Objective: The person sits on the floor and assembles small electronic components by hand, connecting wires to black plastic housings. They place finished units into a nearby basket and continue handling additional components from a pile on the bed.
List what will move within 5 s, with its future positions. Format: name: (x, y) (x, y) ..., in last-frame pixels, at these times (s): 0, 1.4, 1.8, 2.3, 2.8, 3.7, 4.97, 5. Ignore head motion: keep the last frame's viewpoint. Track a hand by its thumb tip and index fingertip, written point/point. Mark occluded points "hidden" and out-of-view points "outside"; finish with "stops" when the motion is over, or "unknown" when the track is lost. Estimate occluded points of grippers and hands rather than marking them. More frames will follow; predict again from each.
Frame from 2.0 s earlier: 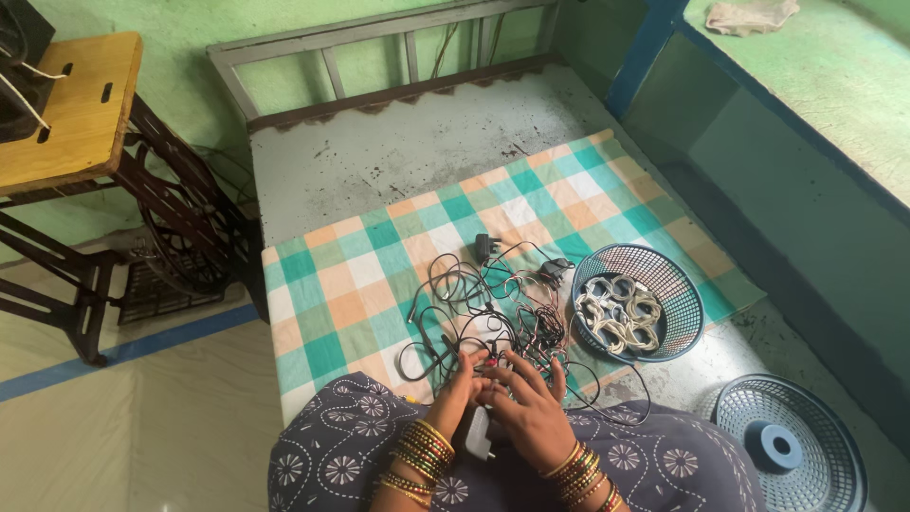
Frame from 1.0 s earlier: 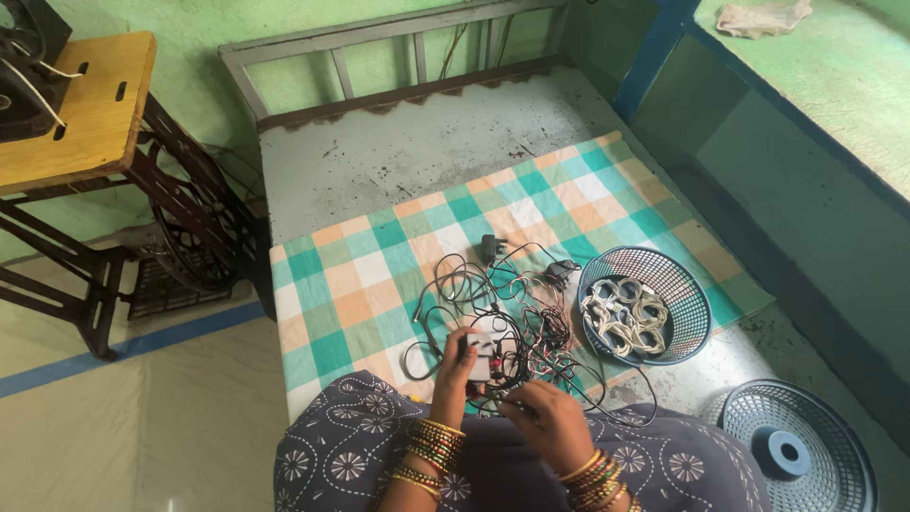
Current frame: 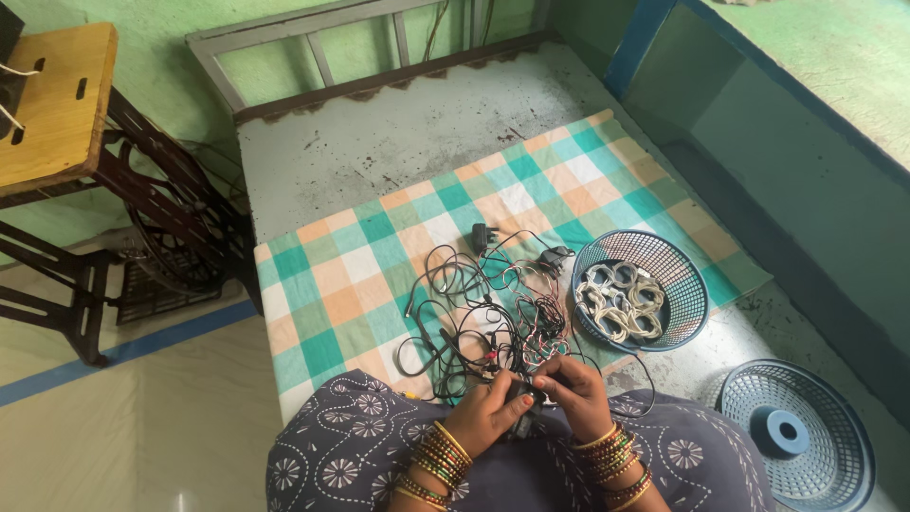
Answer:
black power adapter with cord: (520, 402) (477, 370) (462, 357) (515, 392) (532, 410) (515, 389) (455, 376) (453, 374)
left hand: (532, 398)/(521, 381) (469, 356)/(466, 336) (465, 345)/(455, 327) (522, 390)/(522, 358) (534, 425)/(539, 380) (531, 399)/(514, 372) (427, 350)/(472, 354) (425, 350)/(471, 354)
right hand: (536, 381)/(541, 383) (475, 413)/(485, 398) (481, 417)/(488, 410) (522, 407)/(536, 395) (542, 398)/(554, 390) (533, 376)/(534, 383) (485, 402)/(484, 386) (483, 404)/(480, 385)

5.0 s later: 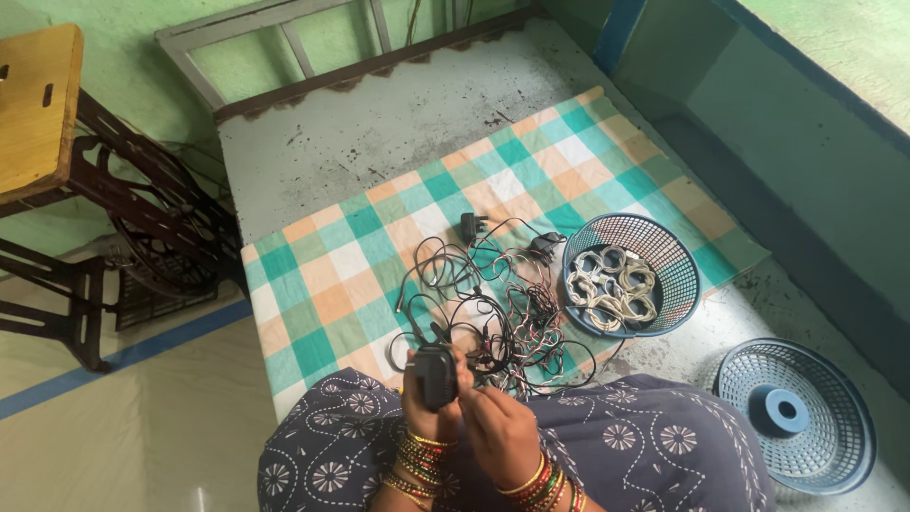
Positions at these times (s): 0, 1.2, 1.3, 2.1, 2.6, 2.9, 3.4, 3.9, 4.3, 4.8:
black power adapter with cord: (435, 375) (469, 359) (472, 361) (513, 390) (515, 399) (515, 405) (471, 374) (440, 357) (437, 360) (446, 359)
left hand: (407, 351)/(454, 352) (469, 350)/(459, 330) (476, 354)/(469, 332) (513, 395)/(521, 369) (525, 411)/(524, 373) (519, 419)/(527, 373) (460, 366)/(471, 344) (404, 340)/(434, 322) (404, 339)/(436, 326) (434, 356)/(433, 327)
right hand: (465, 405)/(461, 387) (492, 404)/(498, 402) (494, 403)/(502, 399) (519, 404)/(535, 388) (524, 390)/(537, 382) (537, 371)/(544, 372) (511, 370)/(514, 374) (487, 386)/(487, 375) (463, 415)/(462, 398) (454, 419)/(457, 403)

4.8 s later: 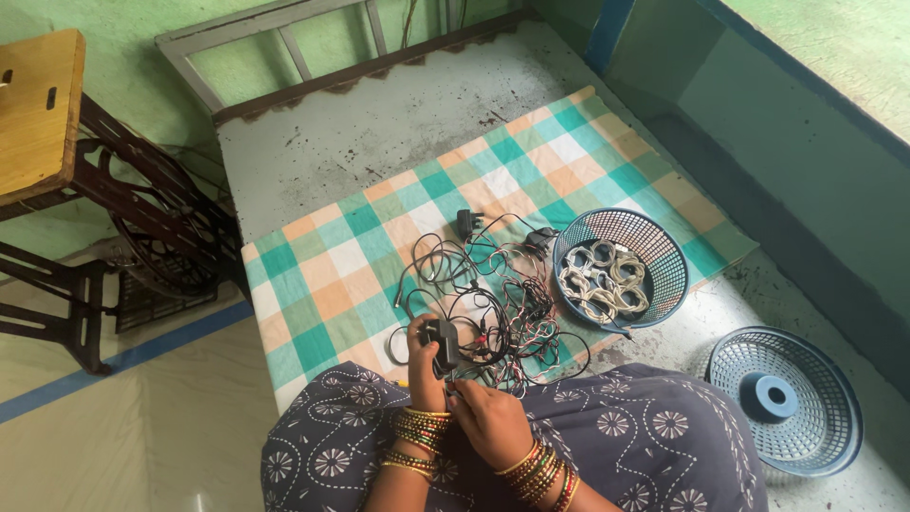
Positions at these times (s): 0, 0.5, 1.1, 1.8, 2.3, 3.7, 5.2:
black power adapter with cord: (442, 346) (456, 340) (486, 358) (512, 393) (476, 370) (426, 357) (422, 361)
left hand: (431, 344)/(430, 316) (462, 348)/(447, 317) (482, 367)/(486, 336) (527, 417)/(514, 360) (459, 352)/(472, 336) (401, 336)/(440, 324) (395, 343)/(430, 325)
right hand: (451, 402)/(453, 387) (472, 408)/(482, 406) (490, 384)/(499, 380) (531, 363)/(537, 362) (500, 357)/(499, 353) (562, 317)/(577, 292) (490, 359)/(493, 326)

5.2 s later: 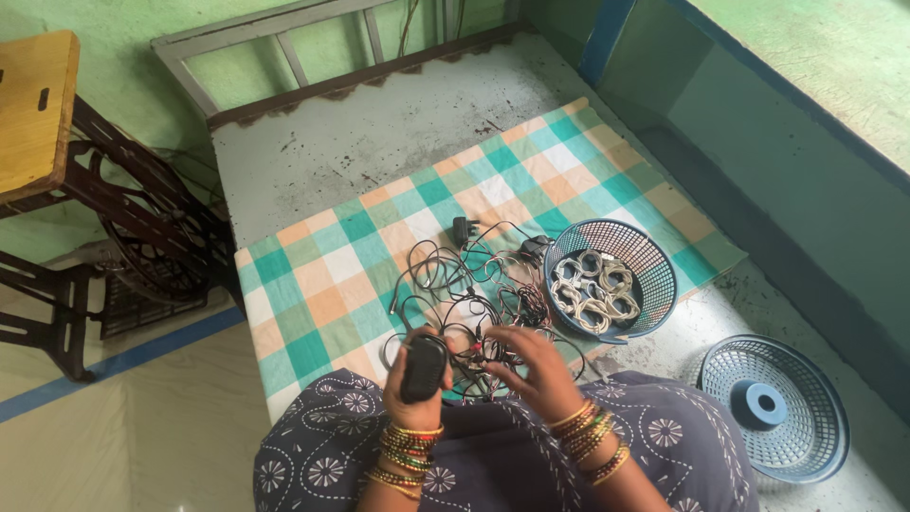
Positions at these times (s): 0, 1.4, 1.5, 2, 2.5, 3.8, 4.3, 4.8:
black power adapter with cord: (422, 367) (452, 355) (464, 352) (473, 347) (492, 335) (483, 347) (487, 340) (457, 330)
left hand: (396, 349)/(431, 331) (453, 351)/(437, 327) (466, 357)/(451, 328) (492, 363)/(472, 321) (496, 367)/(471, 324) (493, 366)/(482, 344) (485, 360)/(480, 349) (457, 343)/(447, 336)
right hand: (490, 366)/(493, 334) (473, 386)/(471, 381) (481, 377)/(477, 382) (496, 364)/(491, 366) (516, 351)/(508, 371) (496, 369)/(496, 365) (501, 365)/(493, 360) (482, 387)/(492, 386)

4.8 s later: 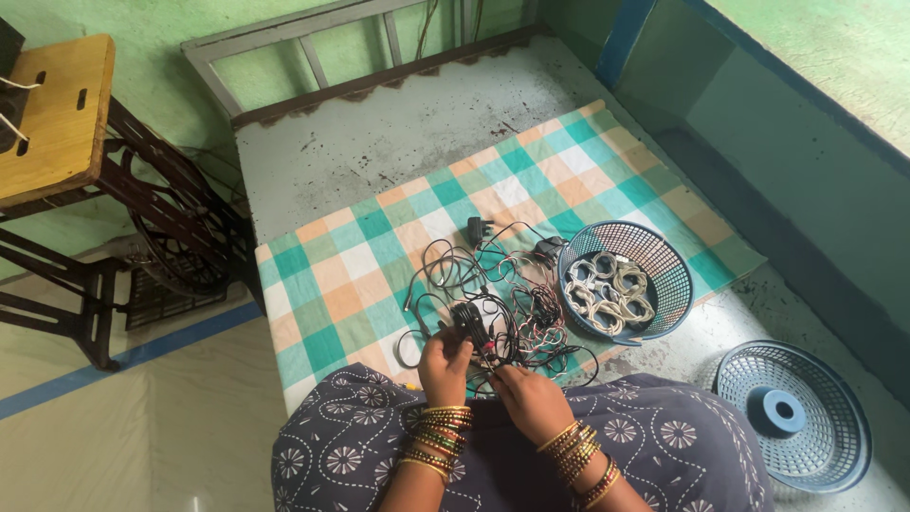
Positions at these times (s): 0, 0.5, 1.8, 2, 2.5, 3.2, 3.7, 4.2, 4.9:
black power adapter with cord: (469, 327) (518, 356) (500, 332) (498, 337) (502, 360) (451, 338) (450, 339) (450, 342) (474, 345)
left hand: (469, 340)/(459, 333) (506, 372)/(499, 341) (497, 351)/(486, 333) (502, 360)/(480, 313) (518, 367)/(497, 340) (429, 326)/(448, 328) (430, 329)/(449, 330) (437, 333)/(454, 337) (461, 331)/(470, 319)
right hand: (493, 383)/(503, 382) (553, 357)/(564, 350) (511, 358)/(504, 372) (512, 358)/(506, 360) (517, 371)/(516, 338) (484, 377)/(487, 379) (488, 377)/(493, 370) (507, 365)/(503, 360) (539, 350)/(534, 349)

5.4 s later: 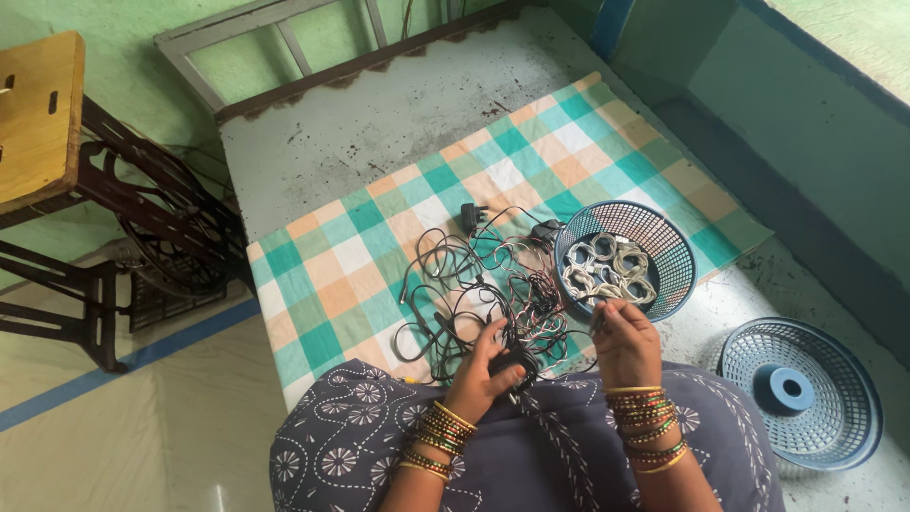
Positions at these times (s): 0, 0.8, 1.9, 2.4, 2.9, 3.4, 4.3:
black power adapter with cord: (512, 368) (506, 369) (513, 351) (509, 361) (502, 365) (519, 380) (472, 346)
left hand: (521, 368)/(501, 320) (504, 353)/(498, 331) (494, 349)/(493, 326) (494, 356)/(490, 327) (506, 360)/(497, 339) (519, 370)/(516, 349) (448, 332)/(466, 326)
right hand: (613, 309)/(606, 305) (538, 347)/(530, 336) (537, 336)/(528, 341) (534, 349)/(526, 343) (531, 343)/(522, 347) (581, 302)/(587, 310) (554, 368)/(555, 373)

